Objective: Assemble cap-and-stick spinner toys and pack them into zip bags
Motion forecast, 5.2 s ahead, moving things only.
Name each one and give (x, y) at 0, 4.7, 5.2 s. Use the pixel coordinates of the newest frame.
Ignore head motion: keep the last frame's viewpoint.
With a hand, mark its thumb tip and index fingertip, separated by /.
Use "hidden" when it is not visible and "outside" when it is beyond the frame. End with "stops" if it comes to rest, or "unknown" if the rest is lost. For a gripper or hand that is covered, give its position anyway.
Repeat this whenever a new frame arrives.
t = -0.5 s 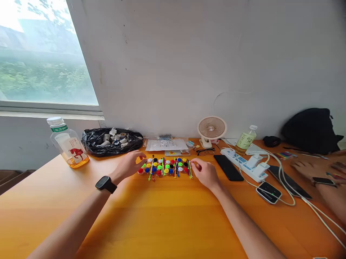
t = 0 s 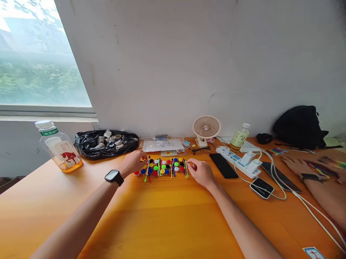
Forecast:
right hand: (189, 164)/(187, 165) (155, 160)/(154, 163) (177, 172)/(177, 176)

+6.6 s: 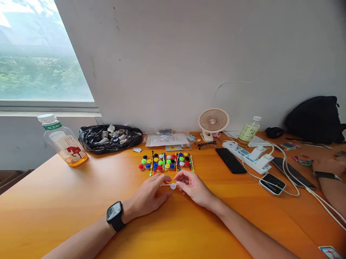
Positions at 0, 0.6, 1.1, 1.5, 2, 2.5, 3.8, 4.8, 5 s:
left hand: (169, 193)/(173, 184) (169, 194)/(176, 190) (166, 195)/(176, 182) (159, 176)/(165, 168) (134, 152)/(135, 155) (144, 161)/(148, 157) (155, 173)/(158, 172) (151, 155)/(152, 156) (151, 155)/(151, 157)
right hand: (175, 182)/(176, 182) (176, 183)/(175, 183) (180, 174)/(179, 175) (188, 163)/(187, 170) (185, 168)/(188, 175) (183, 172)/(186, 179) stops

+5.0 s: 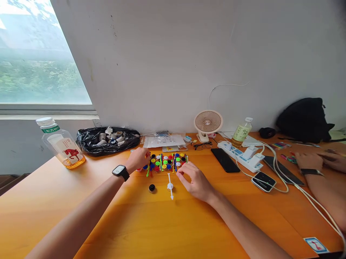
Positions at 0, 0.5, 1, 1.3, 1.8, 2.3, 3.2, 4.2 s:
white plastic stick: (170, 186) (170, 186) (169, 184) (191, 178) (200, 177) (212, 176) stops
black plastic cap: (152, 188) (152, 188) (152, 188) (160, 193) (165, 193) stops
black plastic stick: (150, 160) (144, 162) (135, 195) (153, 187) (163, 188) (160, 186) (164, 185) (165, 185)
left hand: (148, 156)/(148, 158) (142, 159)/(141, 161) (144, 190)/(147, 188) (155, 193)/(158, 196) (160, 195)/(159, 195) (158, 189)/(157, 190) (154, 188)/(153, 189) (159, 188)/(163, 189)
right hand: (179, 173)/(179, 178) (178, 174)/(179, 178) (173, 188)/(171, 191) (199, 182)/(197, 184) (188, 186)/(186, 183) (170, 188)/(167, 184) (172, 183)/(172, 185) (171, 182)/(172, 178)

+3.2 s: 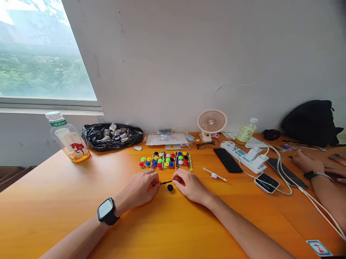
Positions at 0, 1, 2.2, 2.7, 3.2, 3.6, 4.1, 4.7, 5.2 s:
yellow plastic cap: (149, 159) (149, 159) (149, 159) (149, 159) (149, 159) (149, 164) (150, 171) (150, 180) (153, 183)
left hand: (156, 185)/(156, 186) (162, 185)/(165, 186) (164, 200)/(171, 188) (145, 162)/(147, 157) (143, 160)/(147, 157) (146, 162)/(149, 156) (148, 163)/(149, 156) (149, 185)/(155, 183) (149, 161)/(150, 162)
right hand: (174, 181)/(174, 182) (173, 179)/(175, 176) (176, 176)/(175, 173) (181, 168)/(189, 178) (181, 170)/(189, 180) (180, 172)/(189, 182) (180, 173)/(189, 183) (180, 173)/(187, 182) (179, 173)/(183, 181)

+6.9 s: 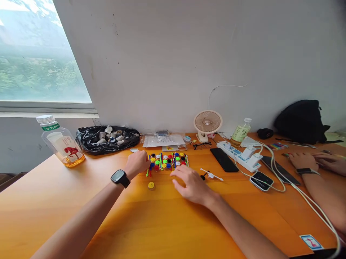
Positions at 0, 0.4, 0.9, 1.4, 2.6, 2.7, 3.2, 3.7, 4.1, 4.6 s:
yellow plastic cap: (151, 186) (151, 186) (151, 186) (151, 186) (169, 190) stops
yellow plastic stick: (148, 165) (148, 165) (165, 165) (166, 187) (168, 188) (167, 188) (167, 188) (168, 189) (166, 192) (166, 192)
left hand: (146, 161)/(145, 164) (145, 161)/(145, 164) (158, 169)/(159, 172) (166, 190)/(169, 191) (170, 187)/(170, 190) (170, 187)/(170, 190) (170, 188)/(170, 190) (170, 189)/(170, 190) (168, 179)/(165, 179) (162, 176)/(161, 177)
right hand: (176, 182)/(171, 179) (162, 203)/(157, 197) (174, 176)/(170, 168) (170, 187)/(173, 190) (170, 186)/(173, 188) (169, 187)/(173, 188) (170, 188)/(173, 190) (170, 190)/(173, 191) (172, 175)/(175, 180) (172, 184)/(172, 182)

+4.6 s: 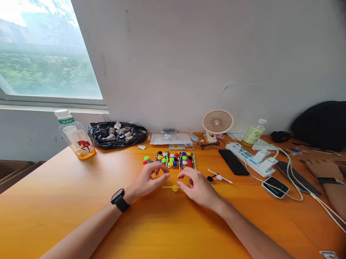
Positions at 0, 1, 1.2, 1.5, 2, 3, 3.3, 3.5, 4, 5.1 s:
blue plastic cap: (151, 163) (151, 163) (151, 163) (151, 163) (151, 163) (157, 185) stops
left hand: (169, 174)/(168, 175) (167, 170)/(169, 165) (157, 160)/(159, 157) (149, 159)/(152, 156) (151, 162)/(154, 160) (157, 164)/(158, 165) (155, 163)/(160, 158) (155, 162)/(159, 159) (153, 162)/(158, 162) (151, 161)/(152, 164)
right hand: (178, 182)/(178, 181) (186, 165)/(186, 175) (186, 166)/(188, 176) (188, 164)/(190, 174) (186, 165)/(195, 178) (185, 168)/(193, 179) stops

